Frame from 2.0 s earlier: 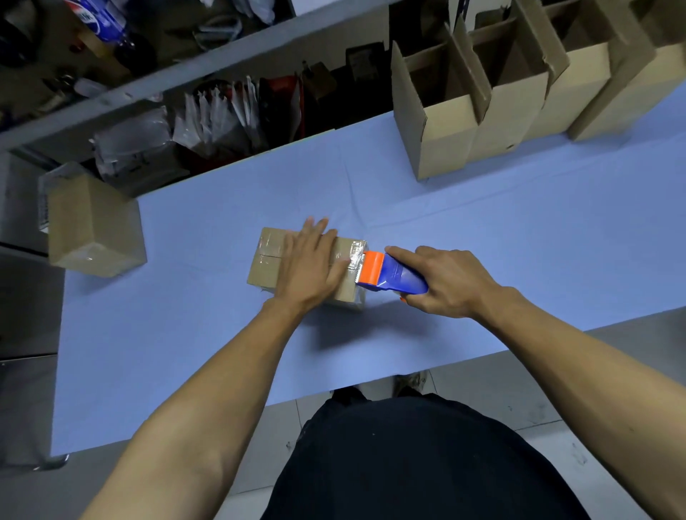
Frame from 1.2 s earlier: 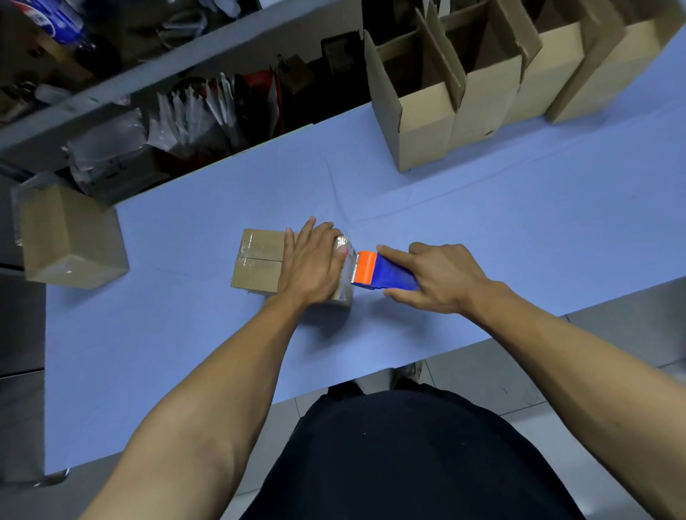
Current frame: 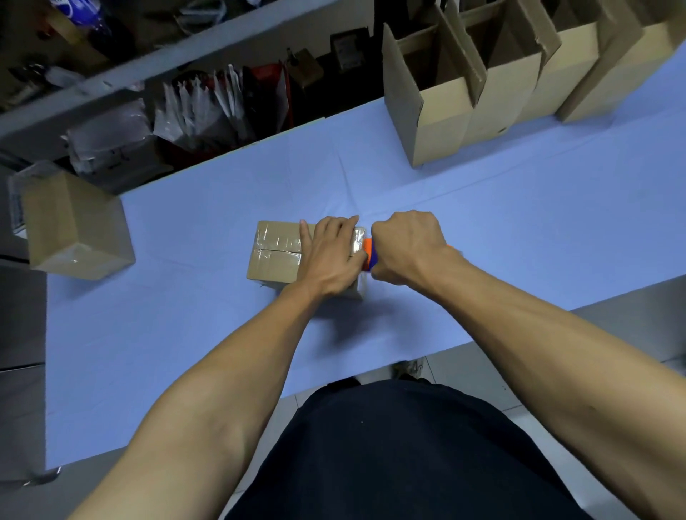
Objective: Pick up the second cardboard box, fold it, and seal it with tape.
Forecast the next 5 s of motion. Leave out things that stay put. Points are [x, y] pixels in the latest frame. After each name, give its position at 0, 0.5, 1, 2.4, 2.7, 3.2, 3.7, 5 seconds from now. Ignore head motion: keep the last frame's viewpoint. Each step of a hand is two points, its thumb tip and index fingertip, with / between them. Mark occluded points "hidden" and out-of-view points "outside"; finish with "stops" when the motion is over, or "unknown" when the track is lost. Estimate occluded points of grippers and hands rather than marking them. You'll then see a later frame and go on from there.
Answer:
small taped cardboard box: [307, 257] [292, 272] [356, 296] [351, 298] [351, 298] [350, 295] [308, 303] [312, 305]
orange and blue tape dispenser: [375, 254] [390, 232] [329, 233] [358, 222] [364, 222] [374, 218] [345, 245] [350, 257]
left hand: [360, 245]/[354, 217] [348, 230]/[330, 222] [309, 231]/[307, 256] [280, 247]/[283, 249] [287, 251]/[289, 249] [313, 247]/[313, 246] [285, 228]/[263, 217] [316, 257]/[297, 230]
right hand: [382, 253]/[391, 248] [383, 232]/[392, 211] [350, 218]/[353, 194] [389, 231]/[383, 202] [393, 235]/[392, 210] [394, 240]/[392, 209] [368, 256]/[373, 229] [365, 260]/[373, 231]

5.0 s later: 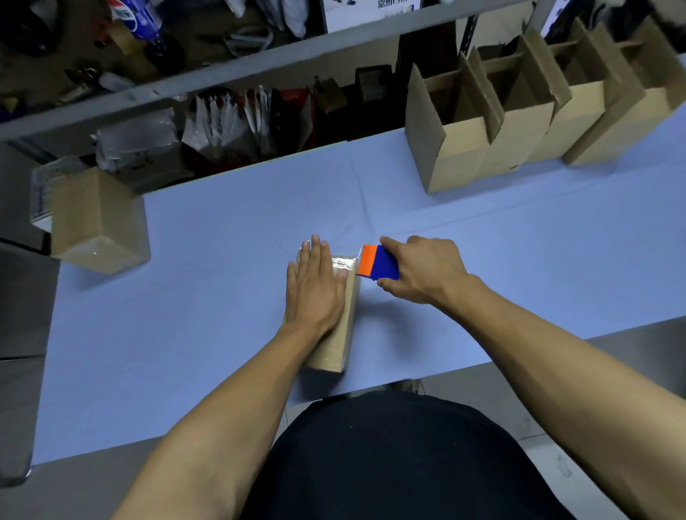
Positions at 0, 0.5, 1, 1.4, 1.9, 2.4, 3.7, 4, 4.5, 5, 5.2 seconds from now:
small taped cardboard box: [330, 313] [332, 314] [328, 318] [327, 318] [296, 255] [300, 234] [293, 233] [295, 235] [289, 251] [296, 301] [296, 300]
orange and blue tape dispenser: [388, 264] [375, 268] [379, 271] [361, 275] stops
left hand: [335, 268]/[318, 241] [339, 270]/[310, 247] [307, 281]/[292, 269] [300, 267]/[296, 267] [267, 213]/[267, 219] [264, 229]/[268, 233] [302, 246]/[285, 234] [290, 246]/[284, 233] [256, 234]/[277, 238] [271, 279]/[270, 281] [271, 277]/[256, 249]
right hand: [383, 275]/[392, 248] [368, 279]/[380, 255] [382, 290]/[378, 266] [354, 257]/[354, 269] [314, 199]/[312, 206] [331, 215]/[334, 227] [302, 247]/[312, 231] [314, 238]/[310, 229] [306, 255]/[305, 220] [305, 287]/[304, 267] [306, 306]/[305, 277]

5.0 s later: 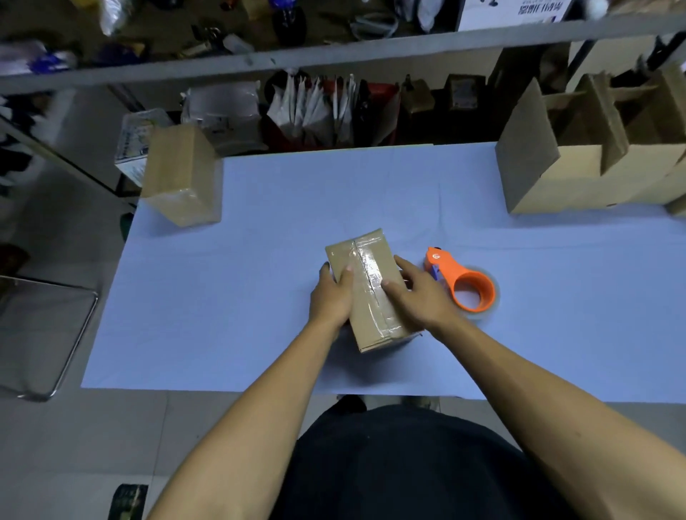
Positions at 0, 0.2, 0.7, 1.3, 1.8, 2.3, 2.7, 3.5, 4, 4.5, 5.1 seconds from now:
small taped cardboard box: [372, 292] [374, 291] [378, 271] [375, 272] [376, 284] [380, 288] [380, 287] [380, 287] [380, 287] [380, 287] [372, 286]
orange and blue tape dispenser: [461, 283] [461, 283] [461, 283] [466, 274] [463, 256] [433, 199] [421, 181] [402, 200] [429, 214] [429, 217] [427, 221]
left hand: [349, 265]/[343, 266] [349, 262]/[339, 232] [344, 272]/[330, 251] [373, 289]/[368, 247] [382, 293]/[372, 250] [367, 233]/[368, 226] [379, 165]/[384, 175] [357, 191]/[360, 198] [335, 221]/[338, 227] [337, 227]/[343, 231] [343, 225]/[343, 224]
right hand: [385, 281]/[384, 260] [382, 299]/[383, 270] [404, 259]/[434, 249] [430, 255]/[437, 248] [476, 276]/[469, 253] [423, 225]/[443, 197] [412, 215]/[431, 178] [406, 218]/[400, 171] [432, 236]/[428, 186] [429, 236]/[424, 191] [428, 239]/[425, 196]

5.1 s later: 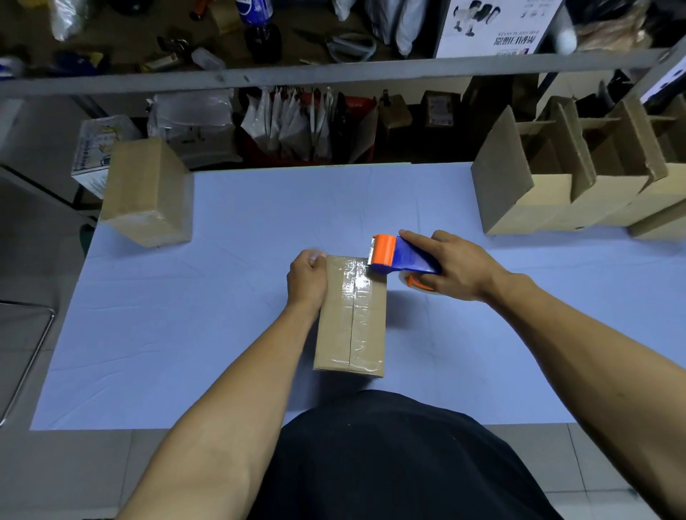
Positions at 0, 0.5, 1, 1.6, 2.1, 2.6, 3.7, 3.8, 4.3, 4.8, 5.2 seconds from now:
small taped cardboard box: [352, 316] [355, 317] [363, 316] [367, 319] [367, 324] [364, 327] [344, 252] [341, 254] [338, 264] [341, 262] [337, 277]
orange and blue tape dispenser: [407, 261] [401, 264] [416, 273] [407, 274] [415, 274] [414, 294] [429, 291] stops
left hand: [320, 252]/[321, 249] [365, 279]/[354, 253] [385, 307]/[365, 255] [386, 307]/[367, 256] [390, 297]/[362, 254] [344, 279]/[337, 268] [318, 242]/[320, 246] [316, 249]/[315, 249] [321, 285]/[314, 262] [319, 278]/[316, 258] [291, 233]/[310, 265]
right hand: [407, 270]/[404, 225] [406, 281]/[409, 239] [436, 293]/[436, 249] [426, 287]/[429, 255] [425, 292]/[432, 256] [412, 273]/[408, 278] [374, 232]/[376, 241] [371, 239]/[375, 246] [362, 278]/[363, 254] [366, 277]/[364, 249] [358, 278]/[358, 240]

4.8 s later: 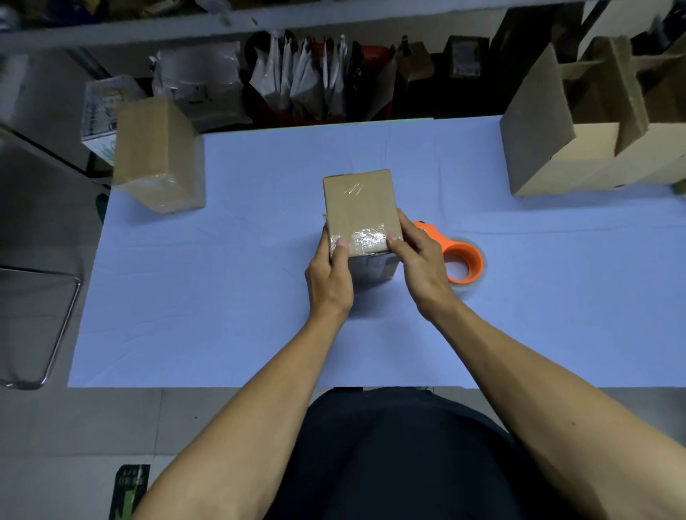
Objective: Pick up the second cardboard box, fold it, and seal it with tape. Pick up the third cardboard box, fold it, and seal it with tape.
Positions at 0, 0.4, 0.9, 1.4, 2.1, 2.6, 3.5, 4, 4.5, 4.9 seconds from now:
small taped cardboard box: [362, 223] [359, 237] [373, 286] [366, 269] [355, 256] [259, 167] [226, 139] [228, 144] stops
left hand: [339, 241]/[335, 220] [309, 192]/[329, 227] [359, 256]/[355, 260] [352, 254]/[342, 239] [339, 248]/[339, 237] [232, 149]/[237, 142] [200, 120]/[208, 120] [243, 114]/[230, 81] [399, 143]/[394, 109] [536, 155]/[524, 122]
right hand: [389, 239]/[386, 209] [381, 239]/[380, 200] [386, 247]/[377, 249] [378, 252]/[383, 233] [378, 239]/[384, 220] [269, 139]/[280, 125] [230, 114]/[244, 108] [274, 121]/[279, 86] [435, 157]/[453, 120] [587, 163]/[606, 128]

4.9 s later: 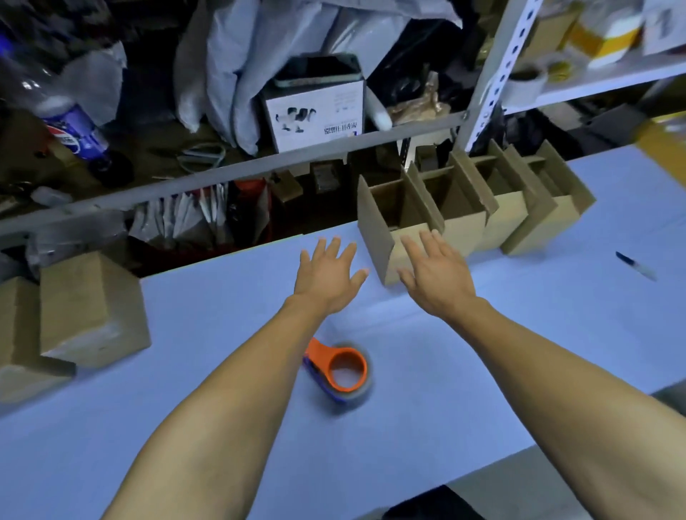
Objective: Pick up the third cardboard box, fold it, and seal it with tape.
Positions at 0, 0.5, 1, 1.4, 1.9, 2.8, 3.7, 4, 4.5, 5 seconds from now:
small untaped cardboard box: [393, 225] [387, 224] [378, 268] [377, 265] [380, 271] [377, 276] [244, 336] [256, 387] [266, 378] [263, 376]
left hand: [363, 267]/[350, 240] [396, 234]/[379, 213] [369, 291]/[366, 261] [372, 290]/[362, 248] [382, 284]/[373, 247] [392, 268]/[366, 250] [213, 371]/[200, 338] [222, 426]/[212, 393] [248, 405]/[203, 379] [238, 385]/[183, 357]
right hand: [402, 266]/[407, 235] [429, 248]/[423, 224] [415, 280]/[415, 252] [411, 285]/[413, 247] [403, 253]/[402, 256] [396, 263]/[410, 245] [232, 357]/[250, 314] [236, 410]/[253, 369] [257, 385]/[264, 354] [255, 443]/[252, 356]

